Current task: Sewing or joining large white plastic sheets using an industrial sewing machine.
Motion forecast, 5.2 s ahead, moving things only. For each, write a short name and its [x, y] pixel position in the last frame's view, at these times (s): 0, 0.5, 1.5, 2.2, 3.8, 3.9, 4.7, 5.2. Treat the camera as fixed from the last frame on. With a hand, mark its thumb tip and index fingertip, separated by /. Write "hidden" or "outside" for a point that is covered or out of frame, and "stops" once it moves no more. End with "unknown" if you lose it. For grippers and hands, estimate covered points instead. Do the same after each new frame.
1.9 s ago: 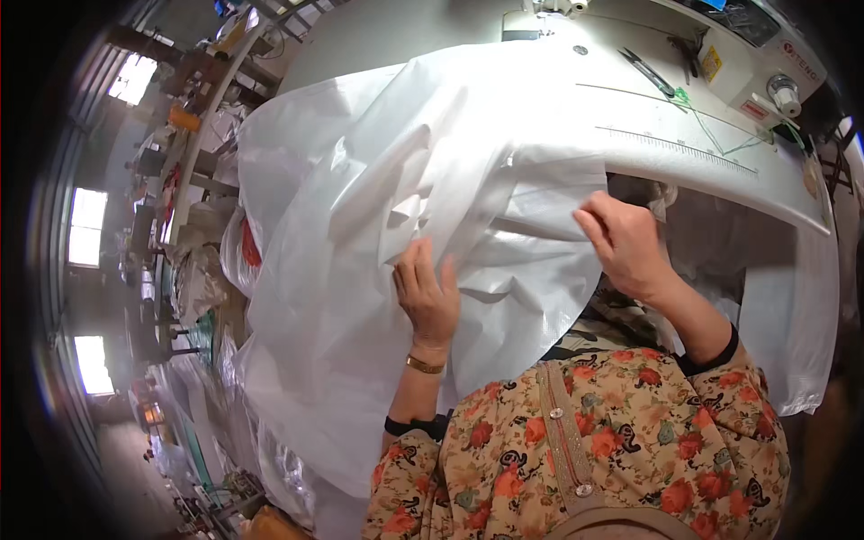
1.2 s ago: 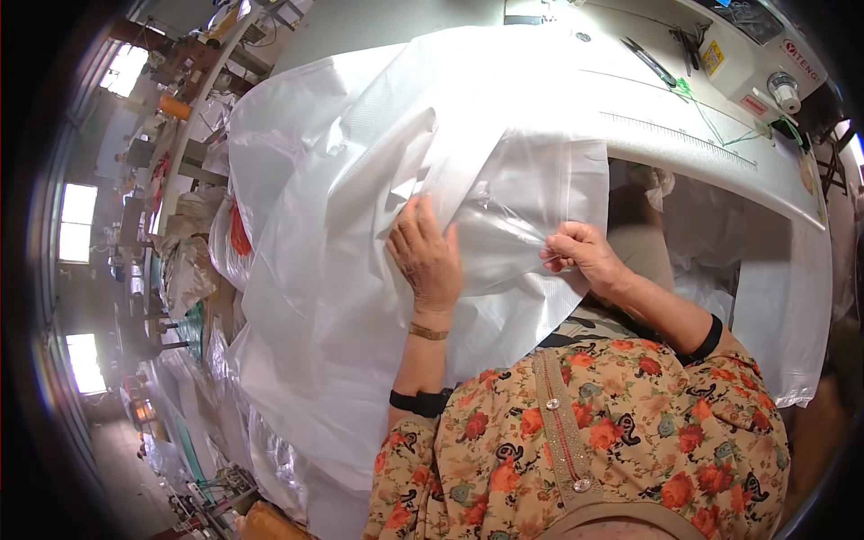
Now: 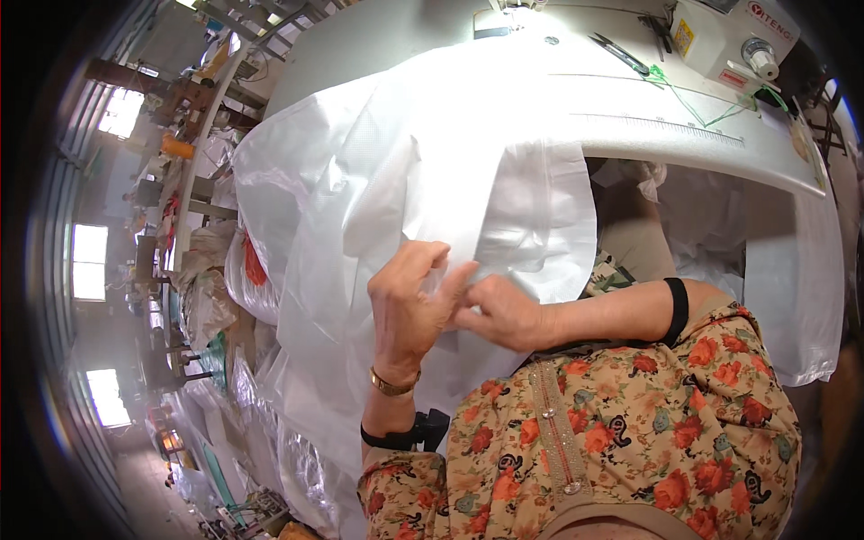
large white plastic sheeting: [391, 223] [394, 222] [406, 212] [407, 214] [419, 189] [420, 188] [431, 208] [427, 199]
left hand: [450, 257]/[436, 248] [443, 224]/[447, 226] [497, 242]/[500, 257] [512, 258]/[511, 258] [457, 55]/[453, 45] [456, 56]/[451, 47] [479, 57]/[470, 65] [478, 66]/[479, 63]
right hand: [449, 317]/[461, 321] [558, 203]/[557, 194] [501, 300]/[509, 292] [532, 287]/[544, 284] [504, 201]/[516, 195] [502, 202]/[514, 196] stops

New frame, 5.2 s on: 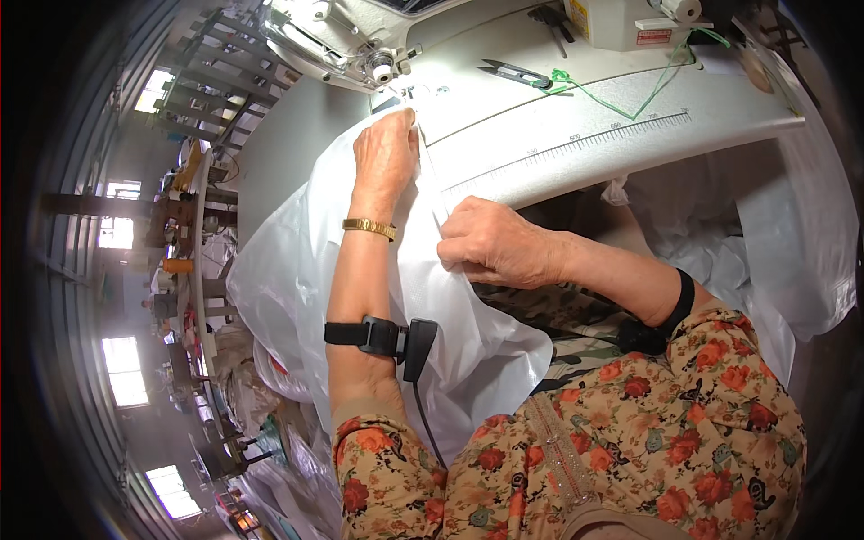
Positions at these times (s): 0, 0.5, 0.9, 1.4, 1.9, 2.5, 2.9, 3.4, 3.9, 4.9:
large white plastic sheeting: [398, 283] [410, 290] [406, 289] [415, 275] [425, 273] [368, 278] [362, 274] [366, 284] [367, 291] [371, 294]
left hand: [406, 133]/[407, 129] [410, 129]/[403, 124] [414, 135]/[403, 120] [418, 116]/[417, 115] [428, 114]/[423, 114] [430, 130]/[423, 114] [427, 126]/[425, 113] [434, 132]/[424, 123] [432, 131]/[423, 118] [437, 132]/[429, 123]
right hand: [458, 271]/[464, 262] [451, 274]/[458, 268] [456, 282]/[458, 273] [437, 91]/[439, 84] [416, 93]/[422, 90] [427, 100]/[432, 95] [435, 105]/[434, 98] [434, 113]/[438, 110] [435, 114]/[436, 109] [440, 106]/[443, 96]

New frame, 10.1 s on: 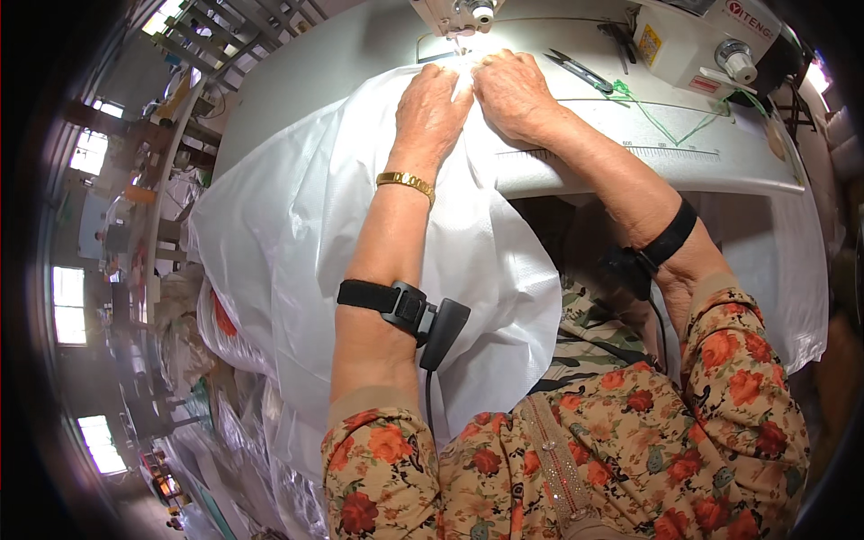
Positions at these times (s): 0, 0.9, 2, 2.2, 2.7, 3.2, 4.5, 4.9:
large white plastic sheeting: [351, 243] [372, 264] [368, 286] [374, 290] [362, 297] [363, 310] [372, 302] [364, 309]
left hand: [467, 91]/[457, 84] [480, 323]/[458, 302] [394, 461]/[379, 437] [390, 444]/[369, 423] [426, 371]/[429, 358] [439, 367]/[437, 370] [330, 357]/[331, 346] [487, 362]/[489, 357]
right hand: [483, 88]/[482, 87] [532, 280]/[528, 267] [471, 318]/[475, 332] [471, 389]/[474, 387] [494, 251]/[492, 258] [493, 368]/[491, 371] [551, 354]/[563, 343] [518, 385]/[512, 374]

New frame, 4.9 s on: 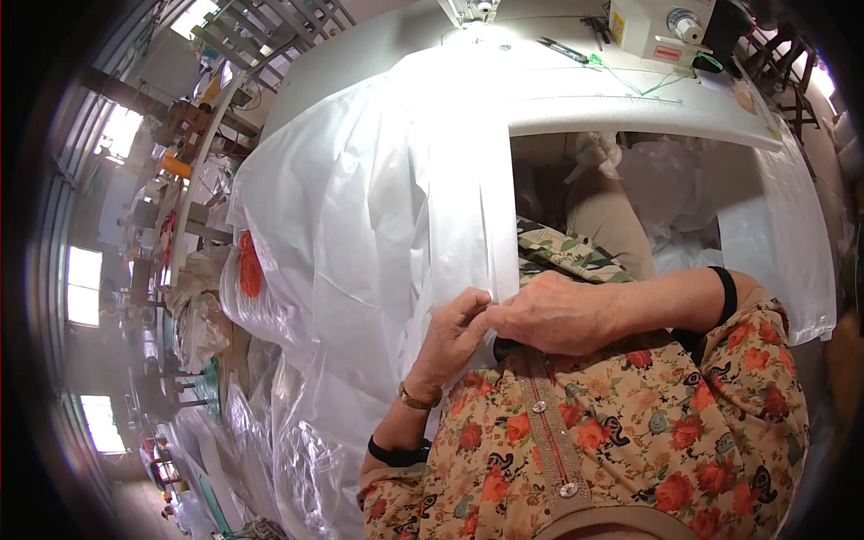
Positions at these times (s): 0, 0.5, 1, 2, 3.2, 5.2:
large white plastic sheeting: [378, 250] [380, 218] [364, 174] [356, 248] [367, 263] [368, 260]
left hand: [489, 314]/[491, 310] [478, 296]/[478, 318] [399, 265]/[394, 264] [499, 316]/[499, 309] [530, 310]/[524, 300] [536, 328]/[534, 311]
right hand: [515, 330]/[511, 321] [488, 367]/[490, 353] [379, 211]/[363, 185] [491, 58]/[501, 61] [485, 54]/[516, 56] [501, 55]/[508, 55]

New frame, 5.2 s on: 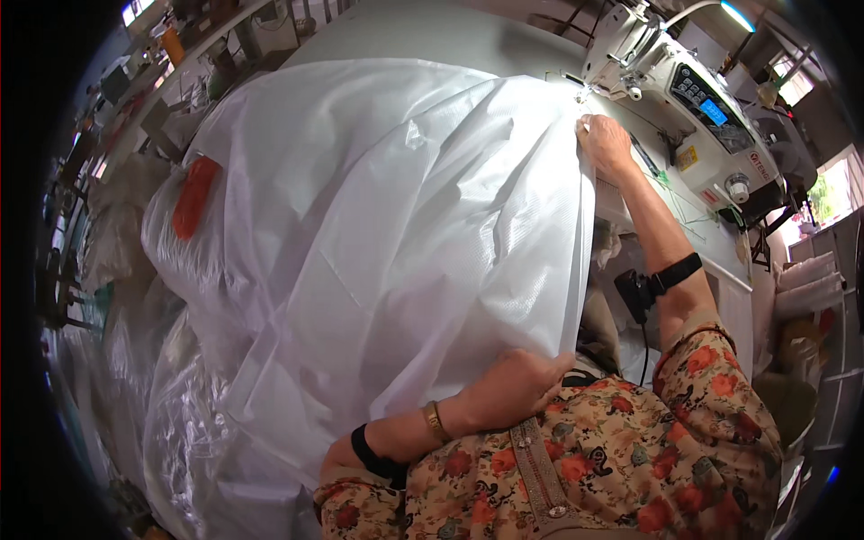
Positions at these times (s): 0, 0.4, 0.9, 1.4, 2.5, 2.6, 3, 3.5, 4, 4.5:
large white plastic sheeting: [371, 256] [398, 227] [406, 225] [409, 211] [413, 209] [415, 212] [422, 219] [399, 247] [413, 252] [419, 259]
left hand: [556, 384]/[558, 369] [562, 377]/[559, 367] [599, 352]/[590, 348] [550, 358]/[548, 353] [551, 286]/[545, 286] [547, 290]/[541, 292] [525, 349]/[512, 333] [445, 352]/[441, 341] [406, 375]/[419, 377] [501, 361]/[483, 344]
right hand: [583, 125]/[584, 127] [578, 136]/[575, 139] [576, 124]/[578, 123] [565, 163]/[565, 161] [583, 217]/[585, 208] [562, 254]/[559, 244] [534, 312]/[519, 319] [520, 336]/[510, 340] [534, 340]/[524, 351] [544, 327]/[541, 327]

